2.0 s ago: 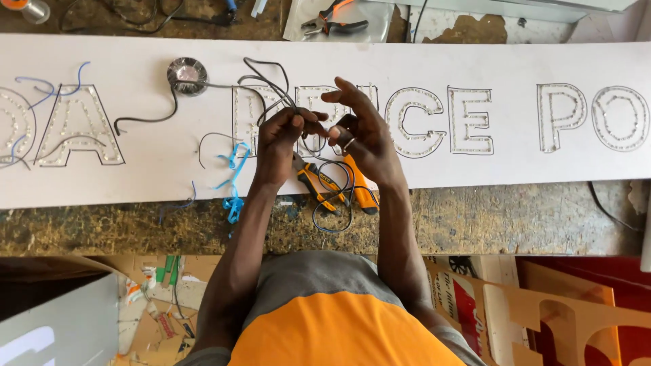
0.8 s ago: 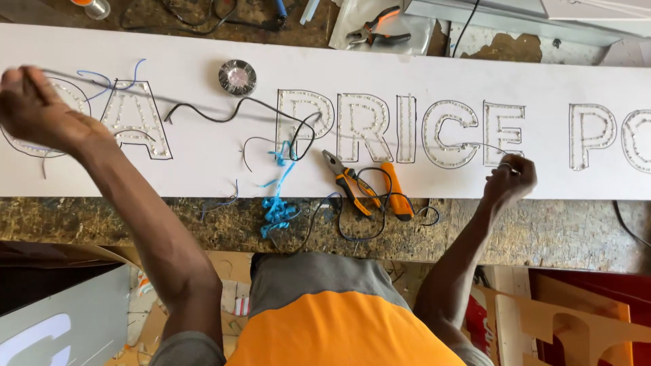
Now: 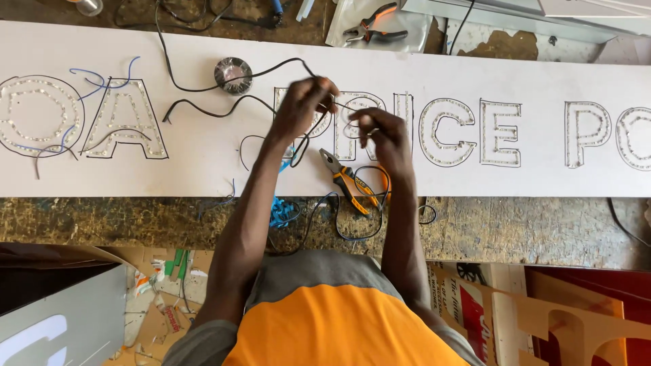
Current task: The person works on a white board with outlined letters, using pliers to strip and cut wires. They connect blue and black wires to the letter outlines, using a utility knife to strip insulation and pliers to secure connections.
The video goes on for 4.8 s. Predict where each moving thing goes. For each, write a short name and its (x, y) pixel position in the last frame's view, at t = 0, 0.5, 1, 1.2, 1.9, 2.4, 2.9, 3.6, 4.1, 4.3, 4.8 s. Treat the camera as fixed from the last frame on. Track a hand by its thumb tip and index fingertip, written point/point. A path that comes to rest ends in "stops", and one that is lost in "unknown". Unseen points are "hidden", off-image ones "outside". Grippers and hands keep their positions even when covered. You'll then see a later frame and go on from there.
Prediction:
long black cable sheath: (285, 86) (248, 81) (241, 89) (231, 101) (206, 130) (221, 114) (230, 125) (162, 58) (174, 112) (196, 108) hidden
long thin brown wire: (348, 110) (374, 91) (362, 120) (358, 116) (425, 106) (429, 123) stops
left hand: (320, 79)/(330, 93) (175, 65)/(202, 70) (279, 103)/(286, 86) (257, 81)/(281, 95) (159, 70)/(183, 74) (240, 119)/(239, 113) (227, 124)/(211, 96) (140, 99)/(122, 31) (147, 121)/(160, 84) (152, 182)/(133, 136) outside
right hand: (369, 122)/(360, 119) (377, 123)/(392, 94) (309, 119)/(302, 122) (359, 126)/(354, 122) (414, 118)/(448, 91) (265, 135)/(256, 118) (251, 120)/(251, 116) (192, 73)/(179, 73) (196, 147)/(179, 128) (211, 137)/(200, 130) outside

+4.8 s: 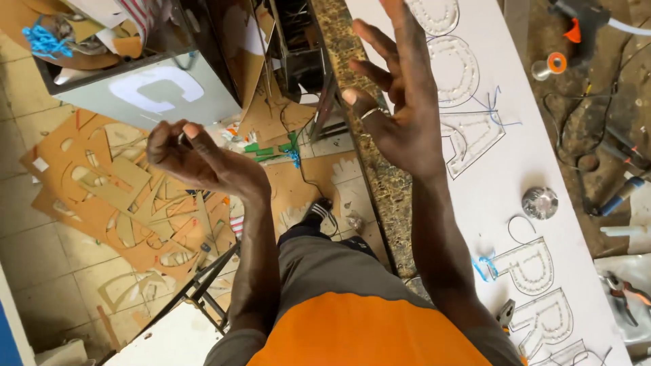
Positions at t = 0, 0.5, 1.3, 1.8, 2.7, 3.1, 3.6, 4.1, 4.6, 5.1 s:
black cable sheath: hidden hidden (410, 303) (428, 295) (475, 317) (500, 291) (512, 322) (522, 325) (556, 256) (510, 271)
long thin blue wire: outside outside outside outside outside outside outside outside (495, 355) (486, 350)
left hand: (195, 126)/(176, 126) (468, 196)/(473, 192) (438, 305)/(447, 299) (459, 307)/(457, 305) (498, 348)/(507, 340) (528, 299)/(525, 290) (567, 321)/(567, 303) (517, 331)/(540, 331) (539, 231)/(538, 225) (525, 301)/(514, 296)
right hand: (353, 92)/(398, 7) (494, 233)/(502, 221) (468, 331)/(472, 327) (461, 322)/(470, 317) (512, 353)/(520, 354) outside outside/(556, 358) outside outside outside

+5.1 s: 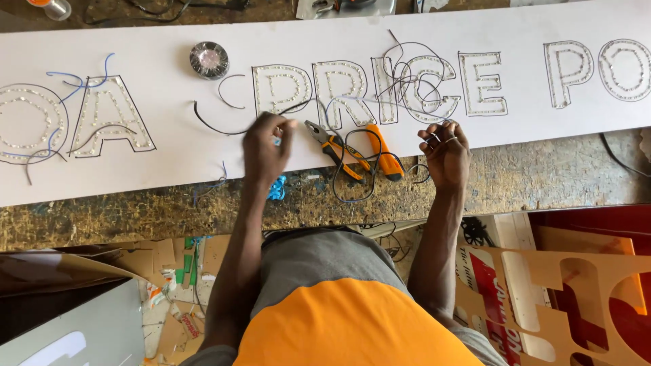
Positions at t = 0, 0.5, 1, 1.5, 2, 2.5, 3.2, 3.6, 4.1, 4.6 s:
black cable sheath: (259, 122) (301, 105) (305, 109) (201, 106) (211, 118) (212, 100) (177, 104) (171, 113) (178, 102) (181, 105)
long thin brown wire: (412, 79) (412, 79) (412, 79) (412, 79) (412, 79) (412, 79) (301, 79) stops
long thin blue wire: (366, 147) (367, 149) (363, 146) (364, 112) (363, 110) (339, 98) (364, 109) (376, 101) (377, 109) (380, 85)
left hand: (288, 120)/(287, 126) (339, 102)/(352, 99) (286, 101)/(298, 101) (119, 103)/(127, 92) (181, 106)/(184, 130) (277, 79)/(297, 80) (152, 88)/(155, 91) (281, 119)/(289, 128) (326, 98)/(324, 93) (184, 89)/(172, 97)
right hand: (451, 126)/(443, 125) (424, 136)/(420, 132) (362, 121)/(356, 119) (421, 135)/(422, 115) (307, 107)/(301, 102) (329, 118)/(324, 115) (440, 135)/(439, 113) (356, 108)/(353, 91) (333, 109)/(335, 112) (410, 85)/(405, 85)

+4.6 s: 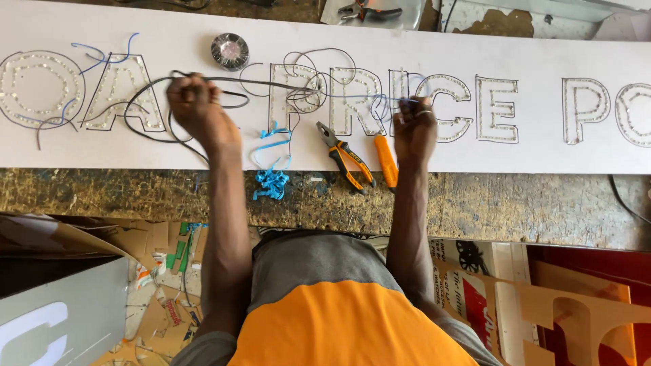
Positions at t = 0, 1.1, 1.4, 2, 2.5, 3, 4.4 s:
black cable sheath: (193, 91) (169, 117) (142, 103) (128, 186) (6, 311) hidden hidden
long thin blue wire: (392, 99) (373, 89) stops
left hand: (198, 75)/(185, 82) (187, 132)/(189, 128) (137, 105)/(141, 105) (98, 229)/(99, 217) outside (4, 292)/outside (321, 143)/(328, 119)
right hand: (421, 102)/(416, 101) (236, 154)/(230, 147) (244, 159)/(238, 146) (155, 189)/(138, 183) (55, 307)/(8, 300) (100, 254)/(84, 247) (354, 134)/(351, 128)

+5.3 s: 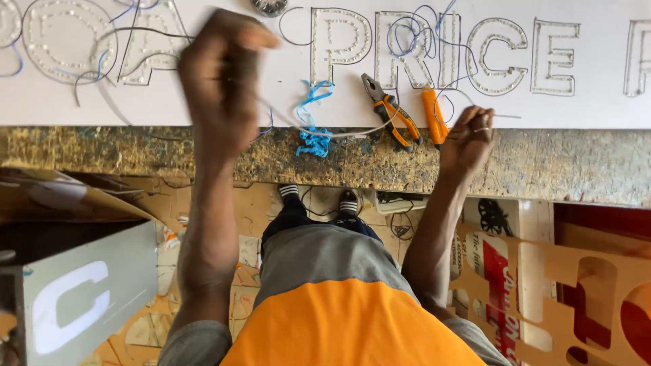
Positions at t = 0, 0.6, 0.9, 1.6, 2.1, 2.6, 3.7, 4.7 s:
long thin brown wire: (275, 114) (378, 148) (403, 151) (389, 185) (390, 171) (394, 163) (407, 138) (379, 138)
long thin blue wire: (427, 41) (427, 41) (427, 41) (427, 41) (431, 40) (424, 32) (452, 46) (437, 51)
left hand: (255, 52)/(265, 55) (355, 178)/(354, 155) (253, 201)/(247, 187) (410, 176)/(412, 163) (409, 136)/(413, 133) (414, 128)/(419, 125) (435, 117)/(440, 110) (398, 113)/(394, 113)
right hand: (479, 119)/(490, 113) (422, 144)/(415, 147) (607, 106)/(613, 91) (399, 178)/(386, 177) (443, 109)/(441, 103) (439, 104)/(440, 97) (442, 121)/(437, 121) (402, 128)/(391, 128)

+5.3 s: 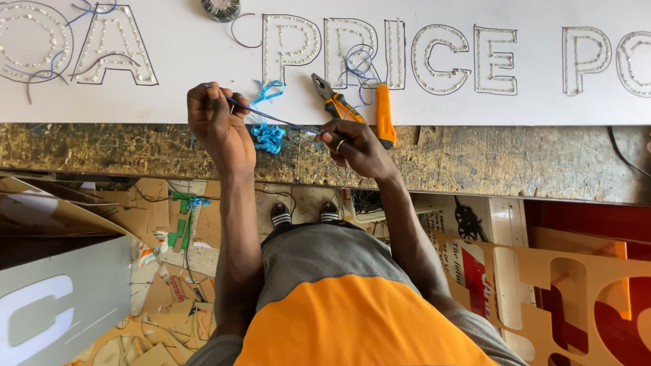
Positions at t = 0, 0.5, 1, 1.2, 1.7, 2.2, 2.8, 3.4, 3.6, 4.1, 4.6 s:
long thin brown wire: (285, 123) (260, 135) (334, 144) (414, 161) (438, 194) (414, 231) (341, 228) (264, 140) (253, 122) (264, 113) (318, 135)
long thin blue wire: (356, 69) (329, 81) (323, 72) (367, 94) (336, 188) (403, 223) (317, 205) (265, 143) (253, 124) (260, 111) (316, 127)
left hand: (214, 88)/(214, 91) (190, 108)/(191, 109) (227, 128)/(234, 124) (310, 171)/(323, 142) (291, 215)/(296, 216) (226, 259)/(218, 242) (329, 190)/(335, 180) (228, 115)/(235, 109) (209, 98)/(213, 89) (225, 89)/(231, 90) (234, 139)/(230, 135)
right hand: (329, 137)/(318, 142) (292, 145)/(289, 151) (443, 122)/(436, 116) (440, 162)/(438, 153) (529, 182)/(523, 179) (516, 197)/(503, 189) (327, 202)/(319, 204) (290, 155)/(281, 152) (282, 142)/(276, 136) (294, 125)/(288, 123) (322, 107)/(314, 106)

